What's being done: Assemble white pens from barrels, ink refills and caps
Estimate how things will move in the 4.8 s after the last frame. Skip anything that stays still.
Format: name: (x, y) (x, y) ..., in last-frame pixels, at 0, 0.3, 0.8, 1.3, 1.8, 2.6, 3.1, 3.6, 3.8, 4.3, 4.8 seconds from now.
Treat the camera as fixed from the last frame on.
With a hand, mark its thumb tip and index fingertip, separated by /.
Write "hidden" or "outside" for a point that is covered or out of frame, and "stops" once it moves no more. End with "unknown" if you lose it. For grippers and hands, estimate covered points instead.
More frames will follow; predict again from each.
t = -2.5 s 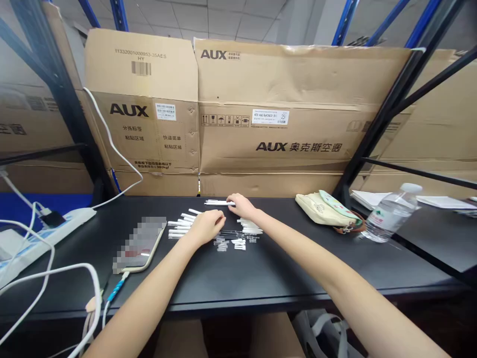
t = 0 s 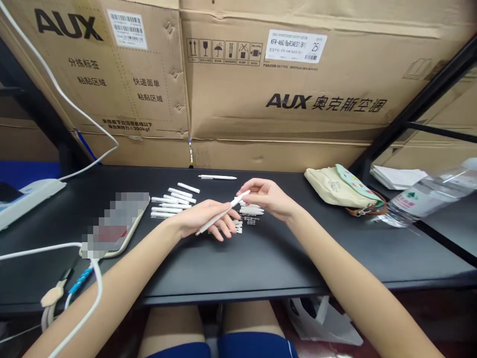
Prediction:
white pen barrel: (212, 221) (211, 219) (206, 223) (202, 213) hidden hidden hidden (190, 176) (198, 177) (214, 193) (214, 191)
white pen cap: (240, 198) (239, 193) (248, 184) (245, 194) (246, 193) (246, 193) hidden hidden hidden hidden hidden
black ink refill: hidden hidden (231, 201) (220, 185) (232, 192) (224, 185) (234, 203) (221, 211) (219, 211) hidden hidden
left hand: (238, 204)/(241, 221) (231, 202)/(240, 217) (225, 207)/(236, 199) (219, 192)/(223, 190) (231, 201)/(227, 199) (224, 191)/(223, 192) (236, 208)/(235, 209) (193, 174)/(196, 165) (204, 175)/(202, 167) (219, 194)/(225, 199) (207, 188)/(218, 191)
right hand: (241, 199)/(241, 194) (247, 194)/(243, 179) (255, 176)/(258, 176) (252, 196)/(253, 196) (250, 190)/(251, 191) (250, 229)/(252, 230) (235, 206)/(238, 205) (234, 214)/(235, 216) (231, 214)/(234, 220) (231, 195)/(227, 197) (232, 201)/(229, 195)

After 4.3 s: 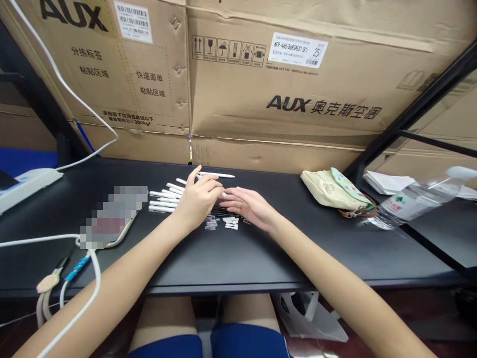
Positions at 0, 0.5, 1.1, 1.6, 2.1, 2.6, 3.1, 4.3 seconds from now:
white pen barrel: (212, 189) (213, 187) (182, 190) hidden hidden hidden hidden hidden
white pen barrel: (211, 174) (211, 174) (211, 174) (211, 174) (211, 174) (211, 174) (211, 174) (225, 205)
white pen cap: (228, 176) (228, 176) (228, 176) (228, 176) (228, 176) (228, 176) (228, 176) (234, 203)
white clicker plunger: hidden hidden hidden hidden (238, 211) (229, 222) hidden hidden
translucent clicker sleeve: hidden (222, 193) (223, 202) (232, 199) (223, 209) (212, 221) hidden hidden
left hand: (218, 190)/(223, 195) (206, 184)/(216, 188) (174, 192)/(183, 191) (222, 201)/(231, 207) (218, 197)/(222, 198) (210, 223)/(209, 225) (218, 187)/(218, 188) (238, 205)/(230, 221)
right hand: (229, 191)/(225, 193) (229, 197)/(227, 192) (233, 189)/(239, 193) (242, 184)/(243, 185) (237, 209)/(239, 211) (231, 223)/(230, 226) (230, 206)/(233, 211) (232, 192)/(243, 213)

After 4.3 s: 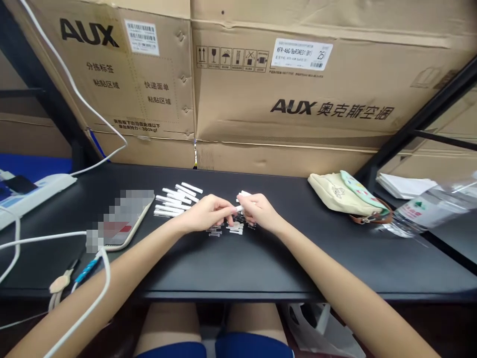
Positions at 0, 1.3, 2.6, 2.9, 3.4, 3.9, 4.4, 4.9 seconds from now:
white pen barrel: (230, 210) (226, 208) (221, 206) hidden hidden hidden hidden hidden
white pen cap: (238, 208) (242, 200) (246, 194) (248, 191) (247, 192) (249, 190) (248, 190) (247, 194)
black ink refill: hidden hidden (233, 200) (233, 199) (233, 199) (234, 198) (229, 189) (231, 188)
left hand: (242, 210)/(234, 226) (238, 208)/(235, 221) (232, 205)/(240, 198) (230, 206)/(240, 197) (232, 205)/(241, 196) (233, 204)/(239, 198) (228, 196)/(231, 191) (228, 195)/(232, 190)
right hand: (236, 197)/(247, 218) (241, 208)/(239, 200) (252, 185)/(256, 185) (253, 184)/(257, 185) (252, 185)/(256, 186) (256, 182)/(260, 185) (250, 192)/(253, 193) (250, 198)/(250, 198)

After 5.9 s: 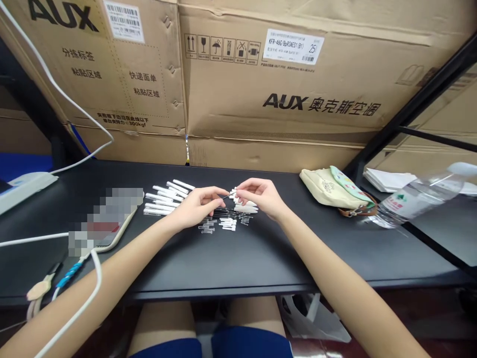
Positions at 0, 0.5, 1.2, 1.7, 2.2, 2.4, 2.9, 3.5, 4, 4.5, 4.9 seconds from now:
white pen barrel: hidden hidden hidden (200, 184) (203, 183) (207, 187) (209, 194) (215, 190) (217, 195) (216, 194) (206, 185)
black ink refill: (229, 195) (222, 184) (228, 192) (234, 196) (216, 210) (215, 211) hidden hidden hidden hidden hidden
left hand: (227, 202)/(230, 197) (221, 191)/(221, 187) (229, 199)/(222, 199) (210, 181)/(216, 185) (212, 180)/(209, 177) (220, 188)/(212, 182) (222, 195)/(217, 190) (218, 195)/(225, 201) (214, 196)/(223, 201) (213, 194)/(222, 199) (198, 185)/(208, 188)
right hand: (236, 195)/(238, 193) (243, 230)/(243, 228) (233, 207)/(236, 202) (244, 186)/(249, 188) (225, 211)/(226, 212) (225, 211)/(225, 213) (221, 209)/(224, 211) (231, 186)/(221, 196) (224, 202)/(222, 196) stops

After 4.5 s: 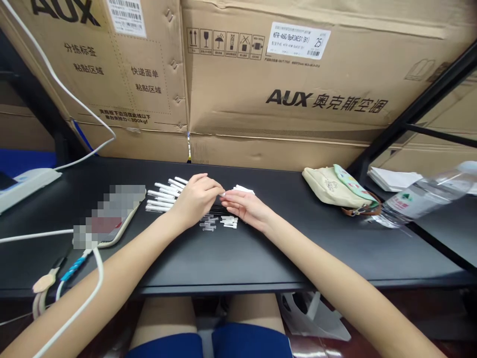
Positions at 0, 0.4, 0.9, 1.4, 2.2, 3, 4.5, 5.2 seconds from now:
white pen barrel: (218, 191) (207, 182) (184, 184) (185, 182) (185, 182) (185, 182) (185, 182) hidden
translucent clicker sleeve: hidden (221, 193) (222, 194) (223, 201) (211, 217) (213, 219) hidden hidden
translucent clicker sleeve: hidden hidden hidden hidden hidden (208, 235) (208, 235) (219, 195)
white clicker plunger: hidden hidden hidden hidden hidden (230, 226) (219, 240) (232, 188)
left hand: (215, 191)/(223, 196) (200, 181)/(209, 184) (173, 188)/(181, 189) (225, 206)/(226, 203) (210, 217)/(211, 218) (214, 221)/(210, 221) (206, 240)/(206, 234) (220, 200)/(217, 204)
right hand: (225, 197)/(223, 194) (227, 196)/(225, 195) (227, 194)/(226, 195) (221, 200)/(223, 202) (217, 219)/(222, 216) (218, 220)/(220, 219) (225, 254)/(230, 244) (233, 194)/(238, 195)

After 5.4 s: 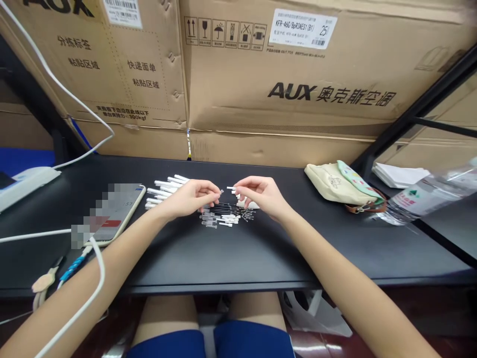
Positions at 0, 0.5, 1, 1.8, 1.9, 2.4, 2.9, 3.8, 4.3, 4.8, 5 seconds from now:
translucent clicker sleeve: (221, 192) (225, 196) (229, 200) (229, 198) (228, 198) (229, 198) (229, 199) hidden hidden hidden hidden
white clicker plunger: (232, 188) (232, 193) (230, 194) (231, 193) (231, 193) (231, 192) (231, 193) (240, 179) (242, 177) (231, 186) (229, 188)
white pen barrel: hidden hidden (157, 206) (157, 206) (157, 206) (157, 206) (157, 206) (165, 205) (219, 206) (228, 205) (225, 206)
left hand: (223, 197)/(222, 198) (230, 200)/(228, 205) (234, 203)/(231, 205) (232, 203)/(231, 205) (232, 203)/(231, 206) (233, 202)/(230, 206) (233, 202)/(229, 206) (167, 213)/(167, 214) (227, 197)/(223, 200) (236, 196)/(234, 198) (234, 196)/(232, 198)
right hand: (234, 189)/(234, 189) (235, 195)/(233, 196) (232, 193)/(230, 193) (233, 191)/(228, 193) (232, 192)/(228, 193) (233, 192)/(228, 192) (233, 192)/(228, 192) (241, 181)/(243, 181) (241, 181)/(241, 181) (235, 191)/(231, 199) (235, 192)/(228, 198)

